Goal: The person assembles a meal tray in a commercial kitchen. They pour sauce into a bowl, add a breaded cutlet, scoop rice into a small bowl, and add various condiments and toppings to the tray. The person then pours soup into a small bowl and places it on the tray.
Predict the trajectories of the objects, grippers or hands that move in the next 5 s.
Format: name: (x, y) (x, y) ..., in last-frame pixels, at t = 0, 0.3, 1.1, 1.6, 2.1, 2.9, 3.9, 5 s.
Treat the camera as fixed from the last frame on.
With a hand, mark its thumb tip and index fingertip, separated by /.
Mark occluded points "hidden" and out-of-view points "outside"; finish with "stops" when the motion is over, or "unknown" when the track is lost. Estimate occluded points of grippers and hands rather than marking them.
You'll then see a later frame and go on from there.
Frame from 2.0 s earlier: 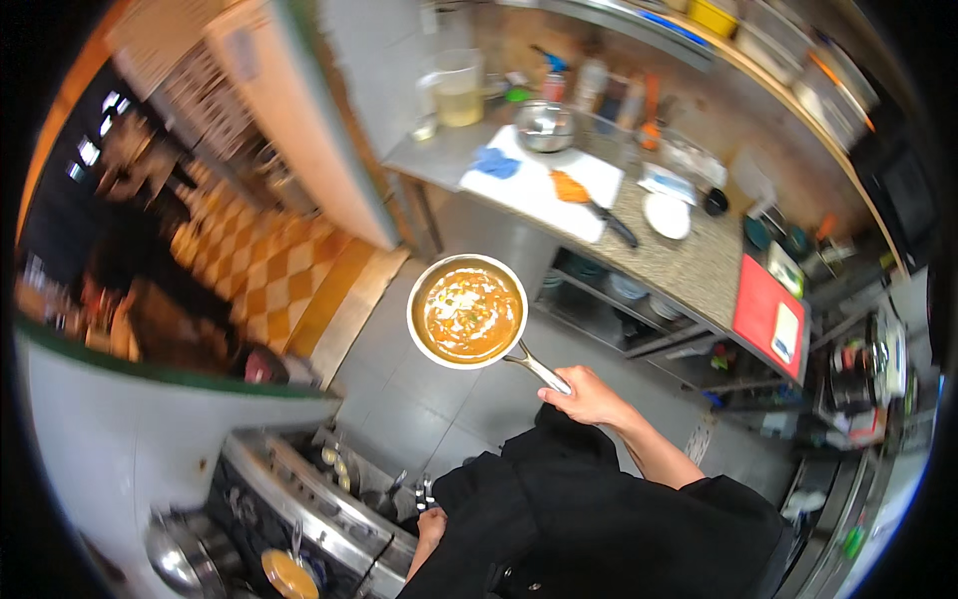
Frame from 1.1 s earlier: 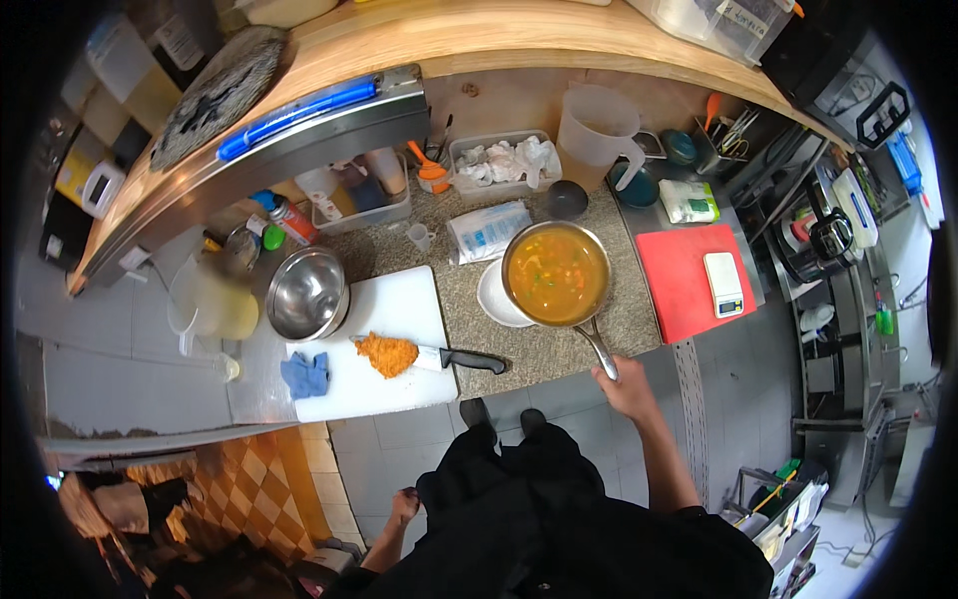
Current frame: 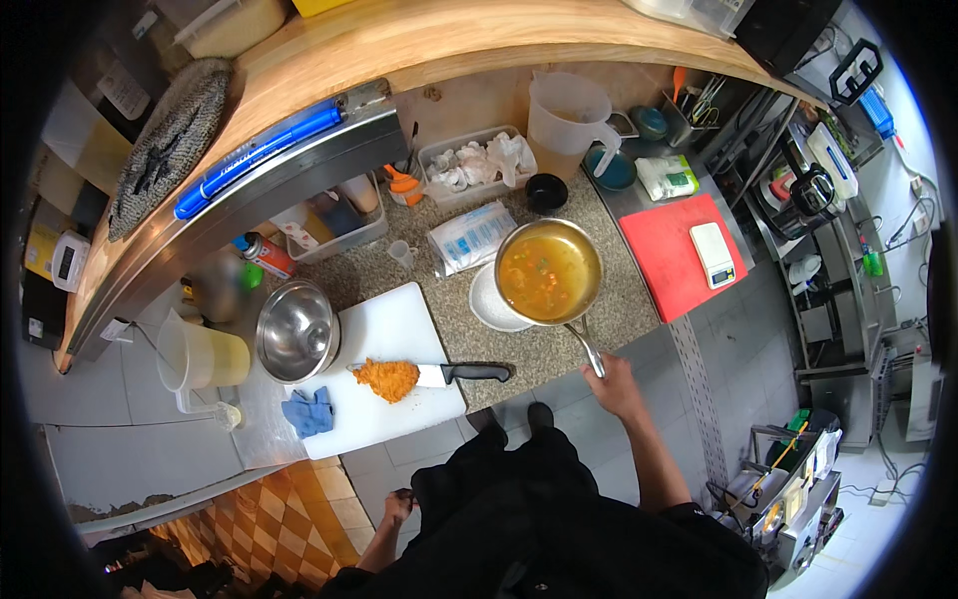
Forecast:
steel saucepan with long handle: (548, 273) (547, 274) (536, 270) (524, 271) (507, 278) (494, 291) (505, 283) (548, 337)
left hand: (406, 497)/(416, 495) (409, 495)/(417, 496) (413, 501)/(421, 499) (415, 502)/(422, 502) (415, 499)/(425, 499) (423, 498)/(431, 497) (424, 510)/(429, 511) (553, 566)/(556, 569)
right hand: (583, 368)/(596, 372) (589, 364)/(601, 367) (592, 357)/(606, 356) (596, 352)/(612, 355) (599, 352)/(612, 349) (605, 344)/(614, 340) (608, 339)/(618, 337) (606, 308)/(605, 319)

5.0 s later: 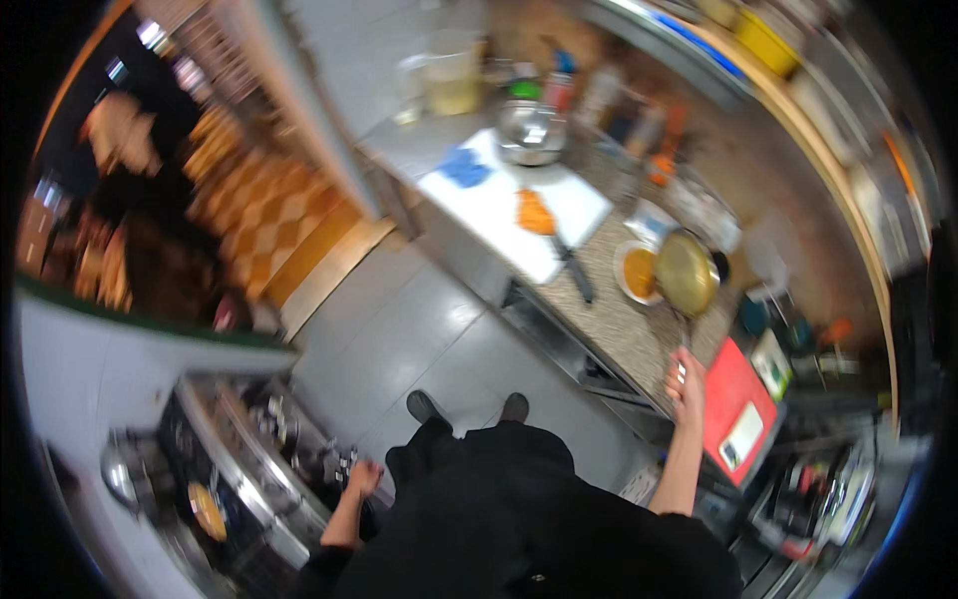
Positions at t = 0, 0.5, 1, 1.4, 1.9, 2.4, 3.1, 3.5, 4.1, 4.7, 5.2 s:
steel saucepan with long handle: (686, 273) (247, 346) (120, 451) (120, 427) (147, 401) hidden hidden hidden hidden hidden hidden
breaded cutlet: (534, 213) (534, 213) (534, 213) (534, 213) (534, 213) (534, 213) (539, 224) (620, 258) (648, 284) stops
black-handled chef's knife: (564, 252) (564, 252) (564, 252) (564, 252) (564, 252) (564, 250) (547, 262) (592, 294) (597, 313) stops
left hand: (381, 467)/(378, 472) (355, 478)/(361, 478) (373, 526)/(382, 524) (295, 523)/(305, 524) (241, 385)/(239, 379) (519, 249)/(504, 199) (538, 251)/(532, 199) (603, 275)/(635, 233) (621, 293)/(659, 269) stops
right hand: (686, 347)/(675, 356) (383, 347)/(398, 354) (190, 411)/(198, 409) (195, 424)/(210, 420) (344, 361)/(361, 371) (581, 278)/(596, 277) (555, 279)/(549, 292) (587, 313)/(574, 318) (585, 328)/(569, 335) (583, 337)/(565, 342) (584, 345)/(564, 354)

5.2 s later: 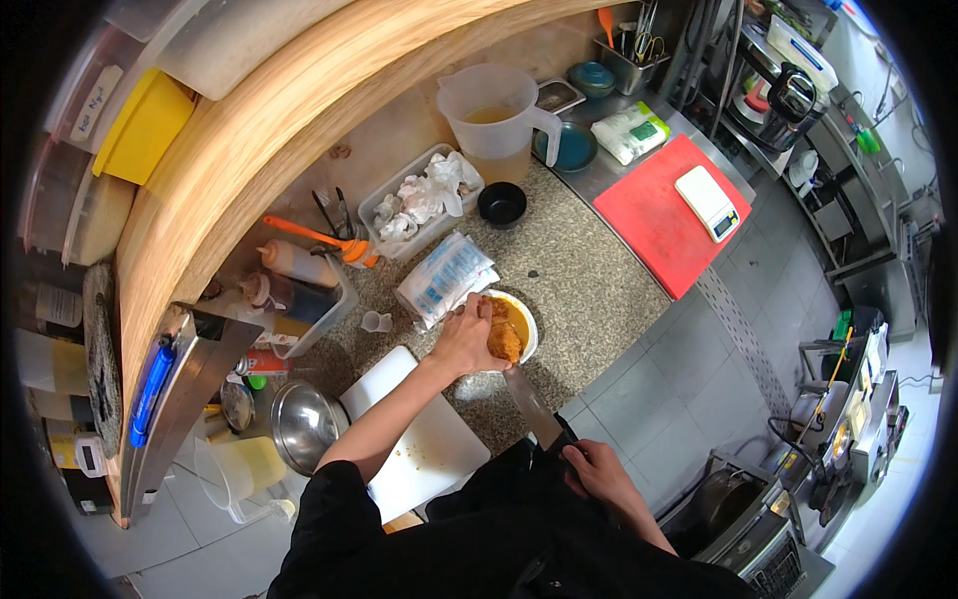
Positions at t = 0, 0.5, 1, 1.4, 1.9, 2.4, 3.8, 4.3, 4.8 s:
white serving bowl: (504, 325) (504, 325) (504, 325) (504, 325) (504, 325) (504, 325) (381, 522) outside outside
breaded cutlet: (503, 332) (502, 330) (491, 335) (491, 335) (491, 335) (491, 335) (373, 536) outside outside
black-handled chef's knife: (536, 413) (551, 428) (569, 421) (436, 417) (376, 446) (371, 436) (371, 436) (371, 436) hidden
left hand: (504, 367)/(484, 304) (503, 359)/(485, 304) (440, 376)/(438, 370) (370, 510)/(355, 507) (379, 500)/(363, 495) (421, 516)/(417, 506) (400, 560)/(338, 518) outside outside
right hand: (566, 448)/(570, 466) (584, 465)/(590, 482) (615, 458)/(619, 470) (499, 413)/(492, 396) (418, 423)/(398, 415) (526, 364)/(533, 354) (402, 482)/(381, 463) outside outside

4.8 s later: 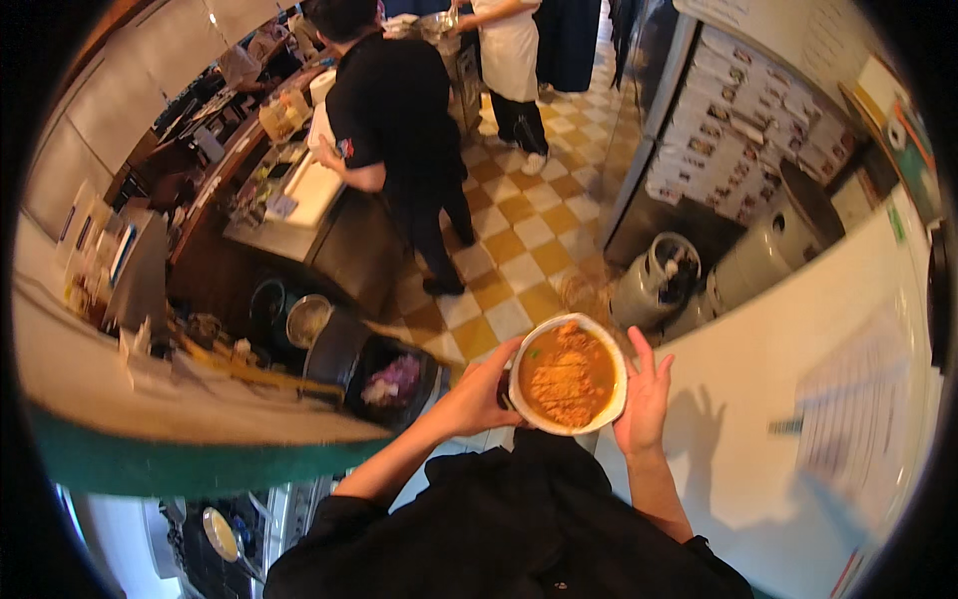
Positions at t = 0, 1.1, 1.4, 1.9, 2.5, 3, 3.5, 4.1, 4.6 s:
white serving bowl: (567, 374) (497, 55) (482, 44) (427, 57) (375, 74) (387, 77) (395, 83) (390, 73) (390, 73)
breaded cutlet: (566, 380) (497, 56) (483, 45) (428, 58) (375, 74) (387, 78) (394, 84) (390, 72) (390, 72)
left hand: (533, 420)/(531, 340) (495, 73)/(476, 57) (485, 60)/(460, 49) (430, 72)/(407, 69) (370, 87)/(359, 79) (380, 92)/(374, 82) (387, 96)/(383, 85) (343, 127)/(339, 120) (296, 224)/(290, 221)
right hand: (676, 356)/(629, 329) (538, 34)/(518, 48) (515, 22)/(496, 38) (452, 33)/(438, 53) (402, 53)/(393, 66) (410, 60)/(404, 71) (418, 67)/(415, 78) (390, 77)/(387, 84) (297, 214)/(295, 218)

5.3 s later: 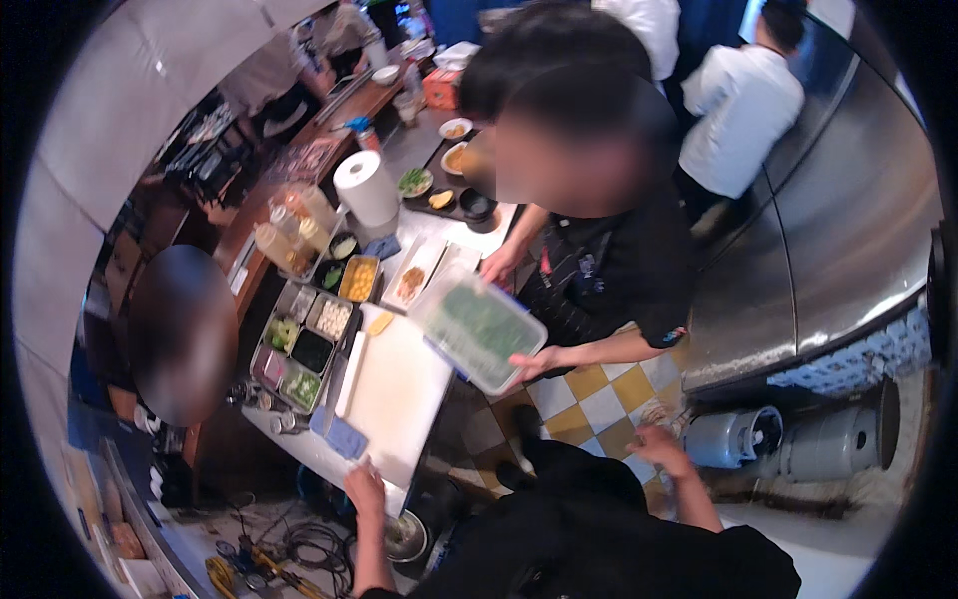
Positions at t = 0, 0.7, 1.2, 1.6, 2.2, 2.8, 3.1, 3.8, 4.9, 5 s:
small black rice bowl: (476, 204) (476, 204) (476, 204) (508, 214) (712, 405) outside outside hidden hidden hidden
left hand: (378, 473)/(373, 468) (553, 505)/(542, 504) (607, 371)/(595, 381) (539, 232)/(524, 244) (728, 418)/(708, 413) outside outside unknown
right hand: (630, 441)/(636, 430) (787, 302)/(796, 292) (502, 230)/(485, 187) (530, 221)/(487, 195) (684, 345)/(664, 375) outside unknown

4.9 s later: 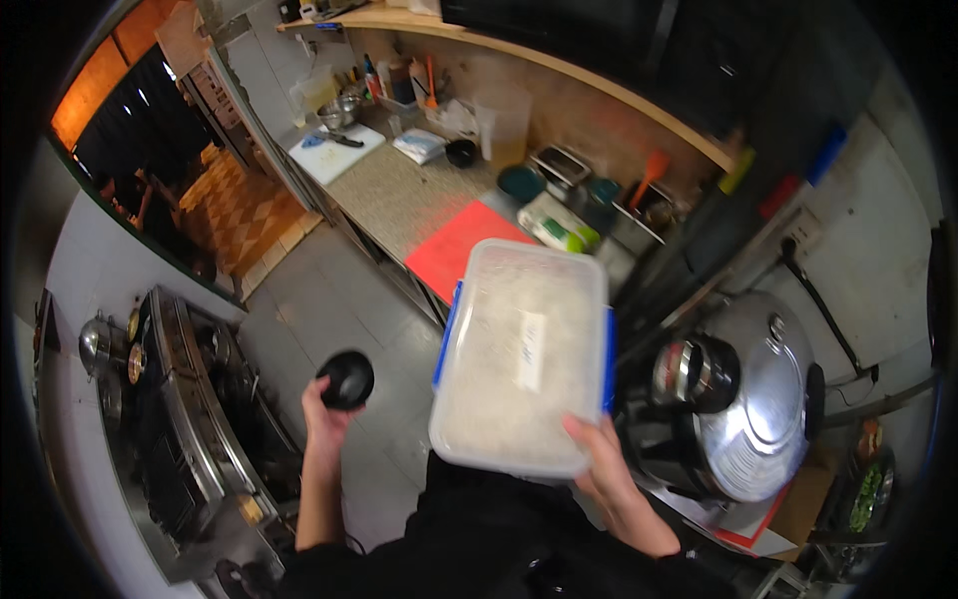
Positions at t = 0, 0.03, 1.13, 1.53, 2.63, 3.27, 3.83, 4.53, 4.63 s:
small black rice bowl: (346, 380) (338, 381) (455, 300) (501, 369) (543, 530) (566, 443) (618, 451) (627, 430) (674, 398)
clear lidded container with blue clips: (522, 356) (496, 331) (423, 196) stops
rice cooker lid: (753, 395) (753, 395) (753, 402) (842, 372) (889, 381) stops
white rice paddle: hidden hidden hidden (848, 508) hidden hidden (749, 440) (703, 421) (724, 420)
left hand: (322, 378)/(341, 368) (316, 379)/(333, 370) (444, 280)/(455, 280) (497, 355)/(502, 347) (536, 523)/(531, 510) (557, 425)/(558, 420) (609, 427)/(618, 418) (613, 396)/(620, 395) (672, 366)/(667, 359)
right hand: (558, 419)/(570, 386) (531, 383)/(545, 357) (688, 382)/(707, 395) unknown

